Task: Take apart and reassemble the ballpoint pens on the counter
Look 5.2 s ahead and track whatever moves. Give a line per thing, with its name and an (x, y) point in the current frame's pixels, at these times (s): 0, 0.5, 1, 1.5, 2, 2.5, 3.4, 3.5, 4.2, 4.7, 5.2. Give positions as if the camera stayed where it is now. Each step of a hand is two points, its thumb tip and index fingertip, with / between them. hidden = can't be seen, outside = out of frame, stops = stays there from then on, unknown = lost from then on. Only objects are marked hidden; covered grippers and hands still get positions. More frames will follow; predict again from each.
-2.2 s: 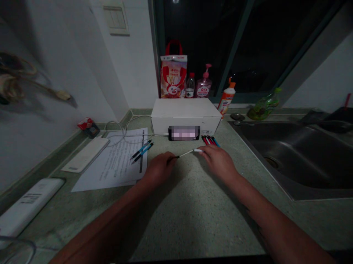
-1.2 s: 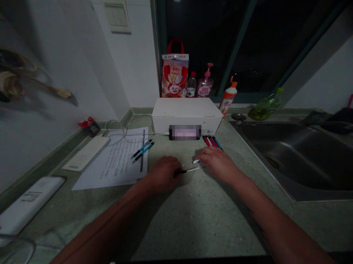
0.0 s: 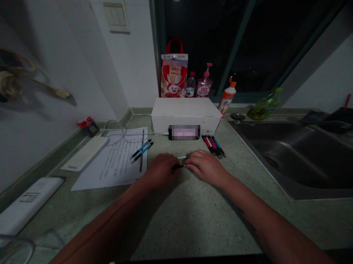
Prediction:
black pen grip section: (178, 166) (172, 164) (173, 165) (173, 168) (177, 173) (178, 168) (183, 163) (182, 163) (186, 160) stops
thin white ink refill: (184, 165) (188, 164) (191, 166) (185, 169) (186, 169) (186, 172) hidden hidden (184, 167) stops
left hand: (176, 170)/(178, 169) (173, 166)/(174, 165) (173, 164)/(175, 166) (171, 165)/(169, 164) (172, 175)/(170, 176) (173, 171)/(173, 171) (179, 166)/(181, 164) (181, 166)/(184, 164) (178, 160)/(181, 161) (178, 161)/(181, 161) (174, 158)/(177, 160)
right hand: (188, 165)/(187, 166) (194, 162)/(193, 164) (200, 162)/(198, 165) (194, 168)/(193, 168) (192, 165)/(193, 166) (191, 170)/(189, 169) (185, 167)/(185, 164) (186, 165)/(187, 170) (188, 158)/(187, 165) (186, 161)/(185, 162) (189, 165)/(189, 163)

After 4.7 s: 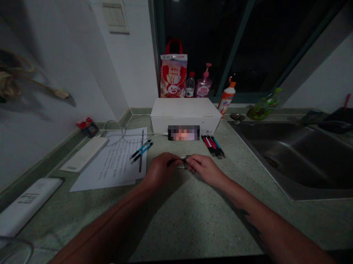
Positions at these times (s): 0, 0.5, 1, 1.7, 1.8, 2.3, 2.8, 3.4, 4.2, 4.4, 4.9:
black pen grip section: (185, 161) (187, 163) (187, 173) (187, 165) (186, 164) (185, 161) (185, 160) (185, 160) (188, 178) stops
left hand: (177, 161)/(181, 162) (173, 159)/(176, 160) (170, 166)/(174, 168) (179, 165)/(181, 165) (179, 164)/(180, 164) (180, 163)/(181, 162) (179, 162)/(181, 161) (179, 162)/(181, 161) (174, 164)/(176, 163) stops
right hand: (185, 161)/(184, 163) (188, 165)/(188, 163) (187, 174)/(186, 170) (190, 168)/(189, 166) (190, 166)/(189, 165) (188, 162)/(185, 160) (188, 162)/(187, 161) (188, 162)/(187, 163) (196, 166)/(194, 168) stops

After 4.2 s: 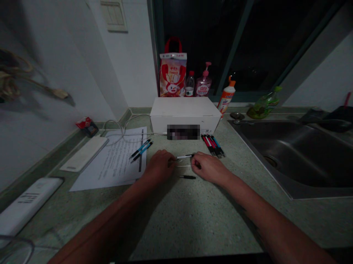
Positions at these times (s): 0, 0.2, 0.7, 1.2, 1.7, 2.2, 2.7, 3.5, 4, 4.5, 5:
white pen barrel with black clicker: (185, 157) (185, 157) (185, 157) (185, 157) (185, 157) (185, 157) (185, 157) (185, 158) (186, 159) (190, 154) (194, 153)
thin white ink refill: (184, 166) (184, 166) (184, 166) (184, 166) (184, 166) (184, 166) (184, 166) (184, 166) (184, 166) (187, 167) (182, 158)
left hand: (174, 163)/(176, 163) (173, 161)/(175, 164) (173, 161)/(175, 165) (171, 164)/(172, 168) (171, 164)/(172, 168) (177, 164)/(178, 165) (178, 161)/(179, 164) (172, 156)/(177, 157) (176, 157)/(178, 157) (178, 167)/(179, 165) (169, 159)/(171, 161)
right hand: (196, 165)/(194, 167) (195, 165)/(194, 167) (195, 165)/(194, 167) (195, 165)/(195, 167) (195, 165)/(194, 167) (191, 166)/(191, 167) (189, 160)/(187, 158) (190, 161)/(189, 160) (190, 162)/(188, 162) (193, 159)/(189, 154) (197, 155)/(193, 153)

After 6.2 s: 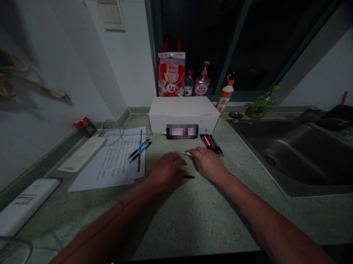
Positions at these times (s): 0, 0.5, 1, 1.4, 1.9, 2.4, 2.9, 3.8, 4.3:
black pen grip section: (188, 177) (174, 153) (175, 155) (180, 159) (181, 157) stops
left hand: (184, 171)/(185, 165) (172, 155)/(175, 155) (172, 157)/(176, 156) (175, 159)/(179, 160) (175, 158)/(177, 158) stops
right hand: (194, 156)/(187, 153) (198, 155)/(187, 148) (194, 158)/(183, 154) (187, 160)/(182, 159) (187, 159)/(183, 160) (187, 159)/(184, 159) (187, 159)/(184, 159) (191, 151)/(193, 146) (196, 144)/(194, 143)

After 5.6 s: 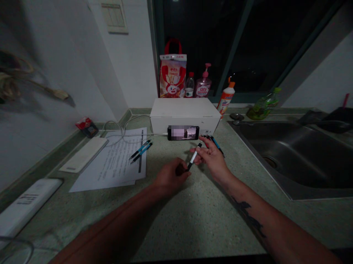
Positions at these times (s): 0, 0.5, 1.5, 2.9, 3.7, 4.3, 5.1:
white pen barrel with black clicker: (195, 155) (194, 157) hidden (213, 142) stops
blue pen barrel with black clicker: (146, 149) (146, 149) (146, 149) (187, 159) (189, 158) (189, 158) (194, 154)
black pen grip section: (136, 158) (136, 158) (136, 158) (178, 160) (179, 158) (177, 159) (172, 156)
left hand: (188, 174)/(186, 171) (192, 179)/(188, 177) (182, 168)/(185, 165) (177, 161)/(180, 161) (177, 159)/(176, 160) (177, 159)/(177, 161) (172, 158)/(175, 157)
right hand: (195, 147)/(197, 138) (192, 151)/(192, 143) (216, 141)/(218, 138) (191, 160)/(186, 162) (192, 159)/(188, 159) (191, 159)/(187, 160) (196, 155)/(193, 153)

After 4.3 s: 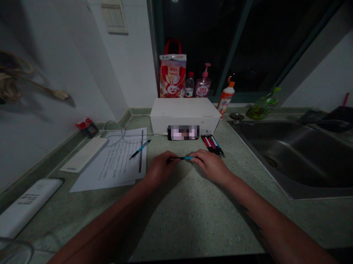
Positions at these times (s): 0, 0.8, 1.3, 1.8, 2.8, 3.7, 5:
blue pen barrel with black clicker: (189, 158) (194, 154) (190, 160) (194, 163) (189, 163) (189, 163) hidden
black pen grip section: (177, 158) (172, 156) (171, 161) (170, 161) (176, 160) (174, 164) (183, 163)
thin white ink refill: hidden (183, 155) (180, 159) (179, 158) (185, 160) (191, 168) (187, 169)
left hand: (177, 159)/(177, 161) (172, 158)/(176, 157) (171, 162)/(173, 162) (170, 162)/(171, 161) (175, 162)/(178, 161) (176, 163)/(178, 164) (181, 167)/(184, 164)
right hand: (191, 159)/(187, 160) (197, 154)/(193, 153) (192, 161)/(189, 160) (198, 163)/(192, 162) (190, 159)/(189, 160) (199, 166)/(197, 168) (188, 163)/(189, 169)

